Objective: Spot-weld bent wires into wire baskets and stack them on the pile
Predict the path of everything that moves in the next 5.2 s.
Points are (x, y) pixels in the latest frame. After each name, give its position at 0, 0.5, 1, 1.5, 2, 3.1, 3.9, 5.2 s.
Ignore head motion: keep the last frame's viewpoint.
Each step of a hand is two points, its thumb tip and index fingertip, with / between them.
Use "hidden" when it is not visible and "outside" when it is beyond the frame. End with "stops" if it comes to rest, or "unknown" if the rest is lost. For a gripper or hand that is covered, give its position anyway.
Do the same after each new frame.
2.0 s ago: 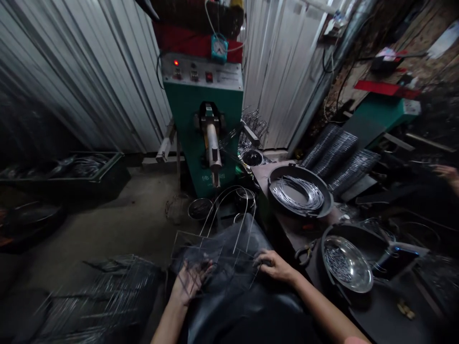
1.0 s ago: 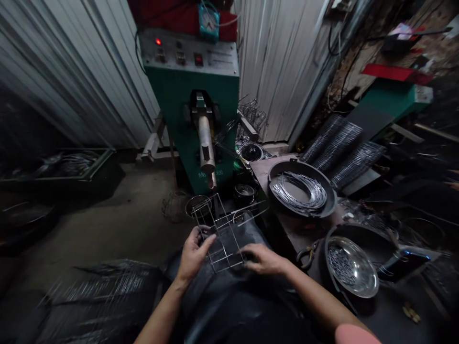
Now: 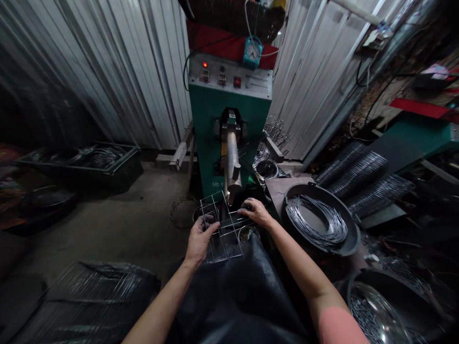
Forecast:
wire basket with curved handles: (222, 228) (224, 222) (224, 222) (225, 222) (222, 216) (212, 228) (187, 270) (224, 313)
left hand: (219, 222)/(212, 219) (221, 214)/(215, 211) (221, 212)/(216, 210) (221, 214)/(214, 213) (218, 209)/(211, 208) (203, 219)/(199, 216) (141, 263)/(152, 253) (219, 229)/(221, 218)
right hand: (236, 211)/(241, 212) (238, 205)/(242, 205) (240, 204)/(243, 202) (242, 209)/(248, 210) (241, 203)/(246, 204) (240, 213)/(239, 202) (260, 219)/(258, 211) (241, 220)/(235, 215)

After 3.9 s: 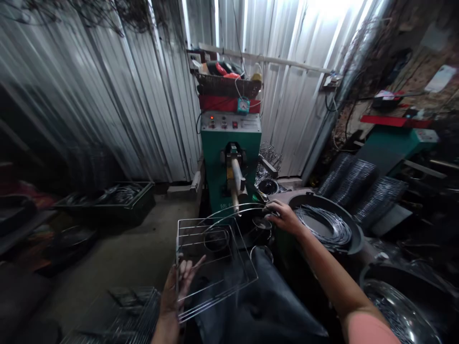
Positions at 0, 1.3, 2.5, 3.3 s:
wire basket with curved handles: (214, 263) (246, 310) (249, 296) (248, 291)
left hand: (177, 263)/(183, 257) (233, 233)/(234, 226) (232, 219)/(233, 221) (232, 220)/(233, 222)
right hand: (264, 216)/(262, 211) (250, 227)/(245, 224) (249, 219)/(244, 217) (249, 219)/(245, 218)

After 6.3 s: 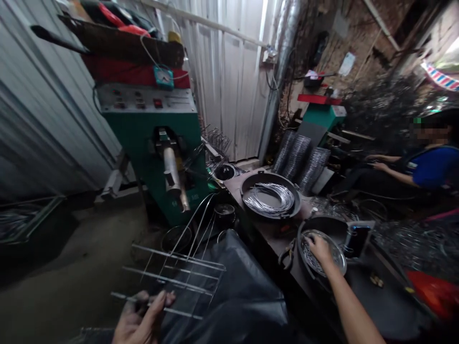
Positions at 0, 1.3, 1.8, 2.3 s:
wire basket with curved handles: (178, 273) (169, 261) (165, 253) (163, 248)
left hand: (168, 290)/(153, 291) (161, 274)/(151, 280) (155, 261)/(148, 266) (155, 252)/(147, 259)
right hand: (298, 232)/(298, 234) (196, 217)/(200, 225) (190, 212)/(193, 218) (186, 208)/(190, 214)

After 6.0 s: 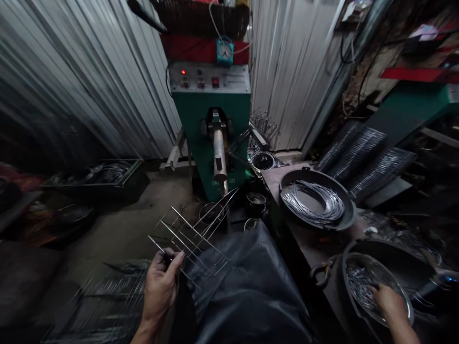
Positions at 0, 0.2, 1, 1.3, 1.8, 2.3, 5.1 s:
wire basket with curved handles: (192, 247) (197, 244) (208, 241) (207, 238) (204, 233) (203, 231) (108, 296)
left hand: (182, 254)/(174, 255) (187, 250)/(179, 250) (199, 247)/(194, 249) (199, 243)/(192, 246) (196, 234)/(190, 238) (196, 228)/(189, 232) outside

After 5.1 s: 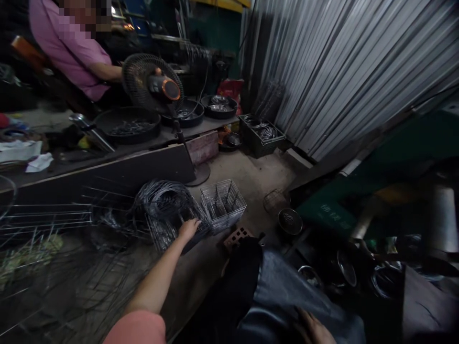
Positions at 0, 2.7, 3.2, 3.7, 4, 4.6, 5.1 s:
bent handle wires: hidden hidden hidden hidden outside (383, 292) (373, 283)
right hand: (298, 324)/(292, 310) outside outside unknown

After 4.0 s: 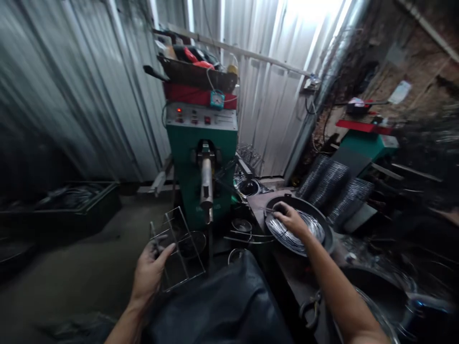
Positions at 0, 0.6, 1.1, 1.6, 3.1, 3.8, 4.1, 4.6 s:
rectangular wire basket frame: (176, 248) (189, 240) (194, 243) (197, 243) (195, 239) (194, 241) (194, 243) (195, 245)
bent handle wires: (249, 236) (224, 230) (223, 230) (223, 236) (220, 225) (221, 227) (226, 226) (234, 227)
left hand: (175, 243)/(169, 239) (186, 235)/(183, 229) (193, 233)/(190, 228) (196, 235)/(192, 229) (196, 229)/(193, 222) stops
right hand: (275, 212)/(274, 212) (234, 229)/(234, 228) (231, 227)/(228, 225) (229, 233)/(228, 234) (222, 223)/(220, 224) (221, 222)/(220, 222) (237, 222)/(228, 221) (256, 223)/(250, 220)

